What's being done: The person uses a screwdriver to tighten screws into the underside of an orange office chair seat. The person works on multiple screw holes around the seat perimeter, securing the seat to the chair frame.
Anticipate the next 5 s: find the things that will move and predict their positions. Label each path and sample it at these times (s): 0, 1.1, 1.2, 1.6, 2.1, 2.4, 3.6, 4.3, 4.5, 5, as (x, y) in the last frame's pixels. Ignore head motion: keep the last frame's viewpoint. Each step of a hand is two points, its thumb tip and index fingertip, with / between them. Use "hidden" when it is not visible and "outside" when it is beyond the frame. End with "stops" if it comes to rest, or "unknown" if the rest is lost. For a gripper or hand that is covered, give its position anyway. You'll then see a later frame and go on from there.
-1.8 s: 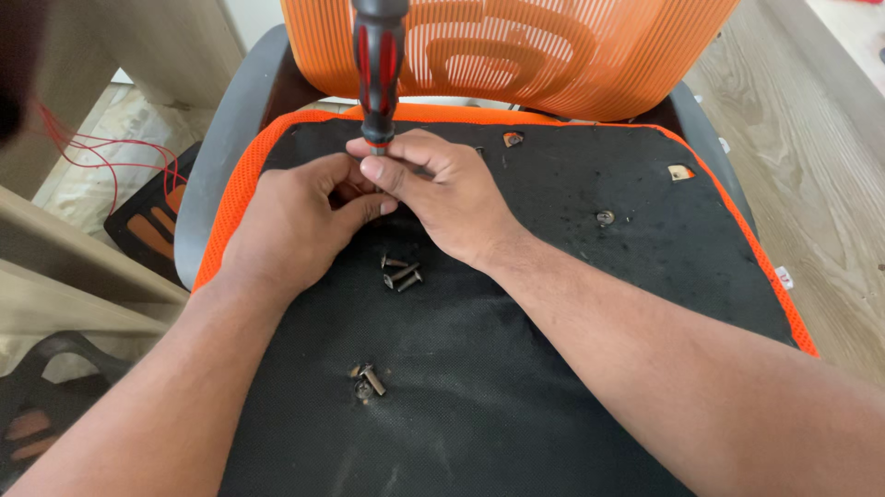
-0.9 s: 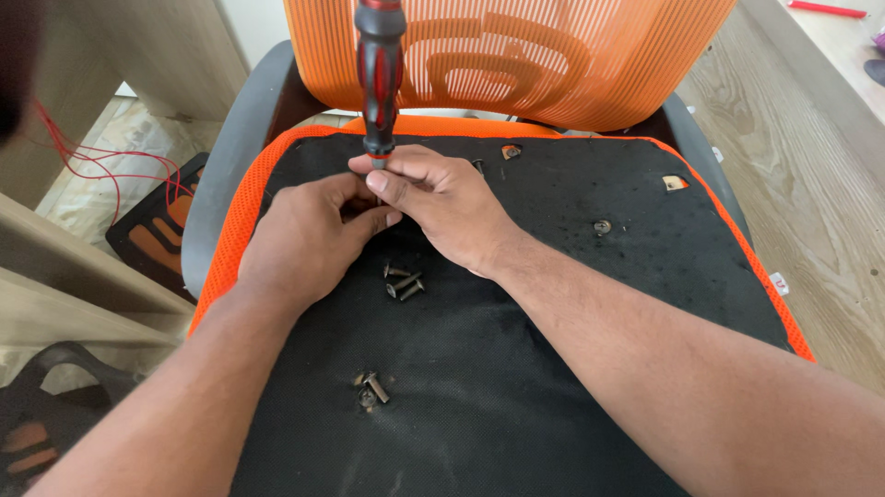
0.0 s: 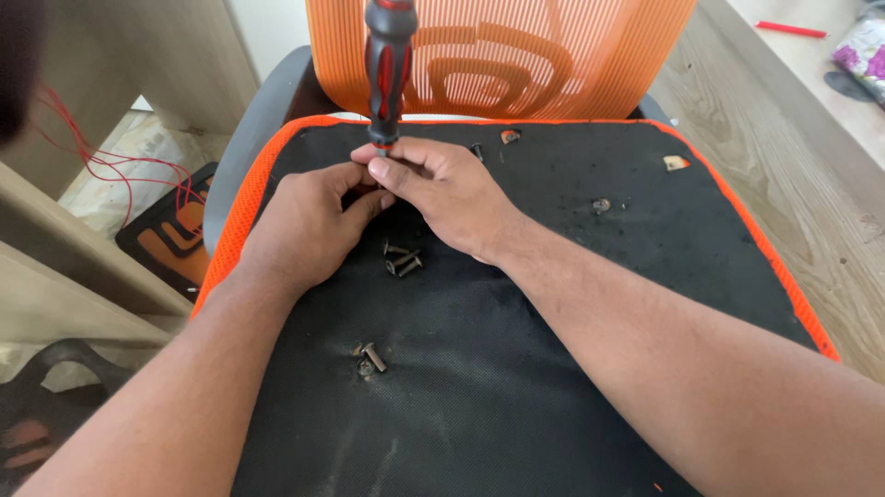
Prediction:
red and black screwdriver: (386, 86) (365, 77) (363, 80) (362, 88) (365, 78) (364, 77) (354, 102) (357, 84) (365, 91) (393, 102)
left hand: (389, 198)/(377, 184) (371, 194)/(361, 184) (371, 193)/(356, 184) (375, 194)/(357, 187) (363, 193)/(362, 174) (364, 192)/(352, 185) (366, 194)/(354, 186) (356, 195)/(348, 183) (357, 197)/(338, 198) (353, 197)/(342, 200)
right hand: (377, 163)/(358, 161) (355, 148)/(336, 154) (361, 149)/(341, 157) (359, 152)/(344, 156) (359, 151)/(341, 155) (352, 157)/(330, 156) (361, 175)/(342, 169) (357, 166)/(338, 160) (349, 166)/(335, 157) (349, 167)/(352, 180)

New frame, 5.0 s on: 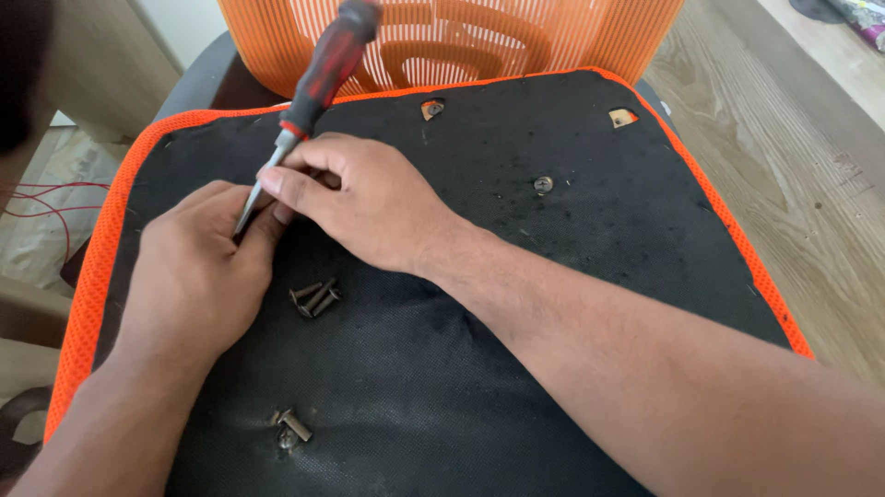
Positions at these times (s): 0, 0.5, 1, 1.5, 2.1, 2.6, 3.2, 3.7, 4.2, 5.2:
red and black screwdriver: (310, 99) (276, 82) (288, 82) (261, 71) (240, 96) (226, 91) (233, 84) (243, 87) (257, 84) (257, 75)
left hand: (281, 211)/(270, 214) (306, 219)/(299, 205) (302, 206)/(286, 202) (296, 223)/(275, 211) (288, 224)/(269, 212) (290, 227)/(267, 211) (290, 215)/(272, 202) (302, 220)/(265, 212) (302, 209)/(289, 212) (289, 201)/(276, 147)
right hand: (267, 180)/(277, 192) (296, 166)/(286, 155) (290, 174)/(280, 157) (281, 176)/(273, 156) (271, 181)/(262, 171) (269, 183)/(261, 176) (266, 184)/(254, 173) (267, 186)/(267, 181) (275, 186)/(257, 174) (265, 186)/(269, 183)

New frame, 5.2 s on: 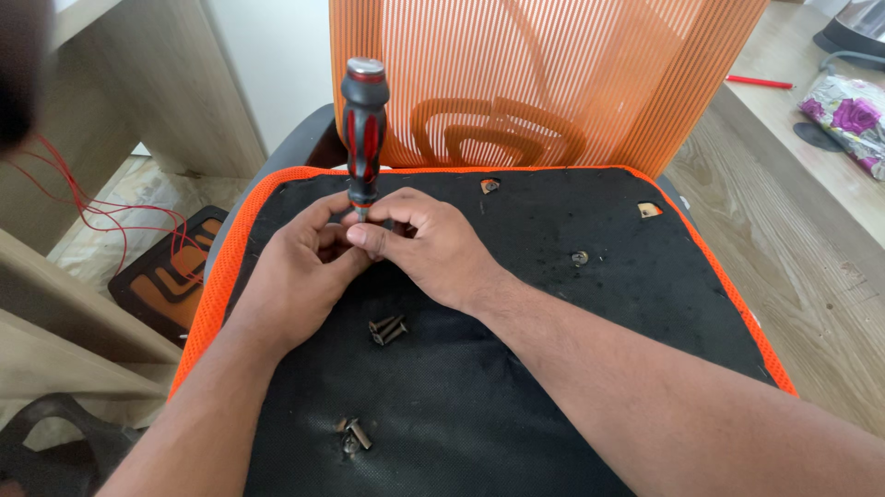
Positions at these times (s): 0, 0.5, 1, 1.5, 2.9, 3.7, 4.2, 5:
red and black screwdriver: (364, 152) (403, 158) (390, 160) (495, 138) (527, 86) stops
dark metal screw: hidden hidden hidden (425, 226) (436, 254) stops
left hand: (366, 248)/(360, 205) (373, 253)/(369, 210) (373, 265)/(362, 240) (423, 245)/(409, 218) (495, 169)/(487, 150) (484, 198)/(448, 147) (497, 208)/(438, 151) (500, 208)/(438, 157)
right hand: (355, 235)/(353, 233) (357, 235)/(370, 245) (369, 230)/(373, 238) (448, 178)/(439, 190) (502, 138)/(494, 130) (501, 137)/(492, 125) (504, 134)/(489, 129) (501, 138)/(492, 139)

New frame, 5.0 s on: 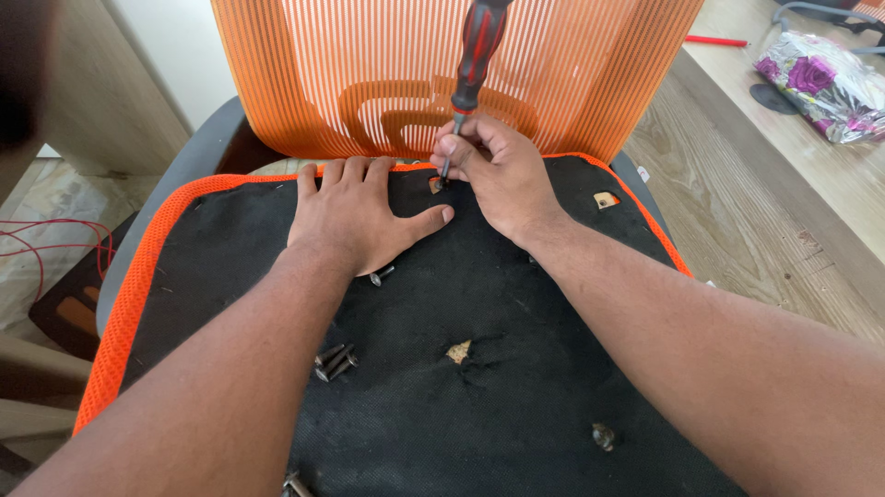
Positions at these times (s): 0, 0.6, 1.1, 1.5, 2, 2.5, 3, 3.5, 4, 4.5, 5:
red and black screwdriver: (470, 80) (471, 85) (455, 82) (447, 70) (439, 77) (446, 78) (444, 79) (436, 84) (451, 82) stops
right hand: (449, 140)/(440, 141) (450, 144)/(435, 138) (442, 150)/(434, 143) (443, 139)/(425, 125) (431, 145)/(439, 144) (431, 149)/(430, 136) (430, 143)/(430, 139) (429, 151)/(427, 141) (436, 144)/(424, 138) (435, 145)/(427, 140) (436, 143)/(444, 141)

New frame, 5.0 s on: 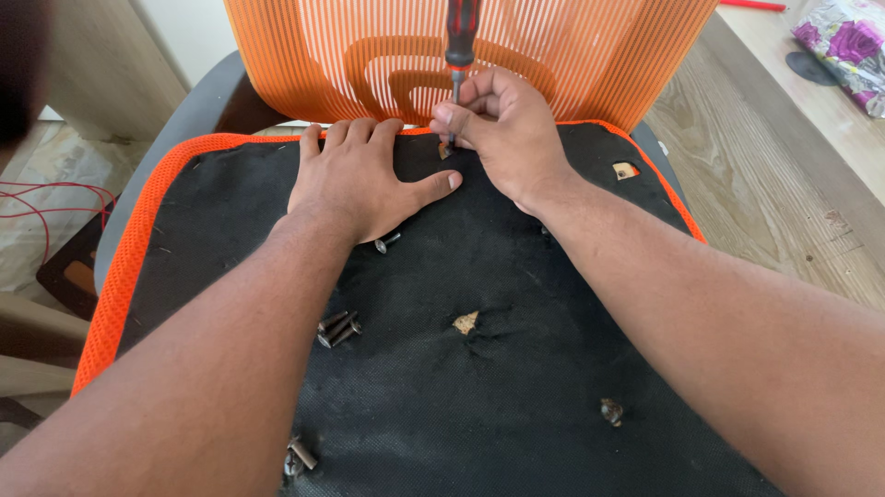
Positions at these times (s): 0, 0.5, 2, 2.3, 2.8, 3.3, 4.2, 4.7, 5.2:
red and black screwdriver: (460, 44) (472, 42) (481, 38) (477, 48) (478, 40) (477, 39) (498, 46) (493, 48) (483, 48)
right hand: (447, 107)/(456, 105) (455, 100)/(445, 95) (460, 104)/(443, 102) (439, 118)/(460, 103) (456, 105)/(448, 102) (452, 109)/(444, 93) (467, 101)/(451, 88) (460, 110)/(449, 86) (449, 112)/(444, 96)

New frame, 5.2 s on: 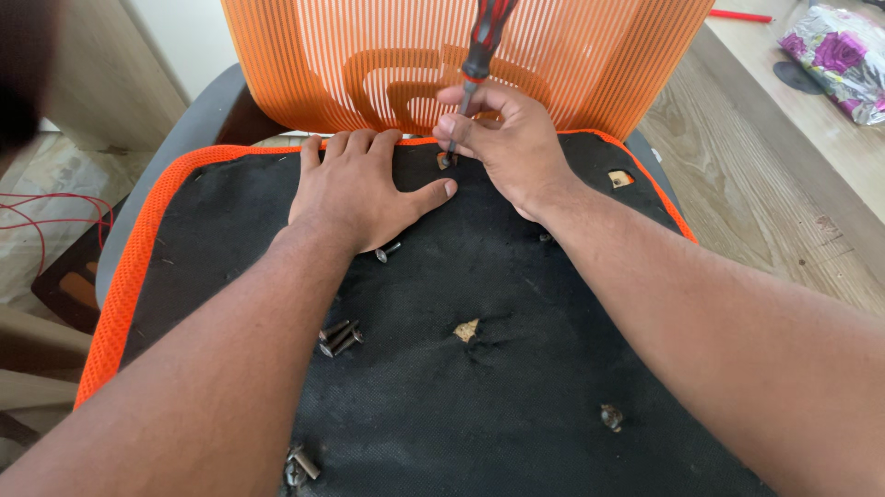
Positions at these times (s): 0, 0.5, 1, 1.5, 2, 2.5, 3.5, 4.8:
red and black screwdriver: (480, 55) (483, 57) (482, 65) (486, 61) (459, 65) (375, 176) stops
left hand: (453, 190)/(390, 131) (452, 192)/(389, 131) (449, 190)/(390, 134) (450, 190)/(389, 132) (411, 171)/(374, 99) (394, 162)/(396, 171) stops
right hand: (448, 118)/(442, 103) (452, 117)/(442, 103) (445, 120)/(436, 107) (451, 118)/(435, 100) (463, 123)/(443, 115) (465, 156)/(455, 143) (436, 199)/(451, 147) (423, 193)/(448, 145)

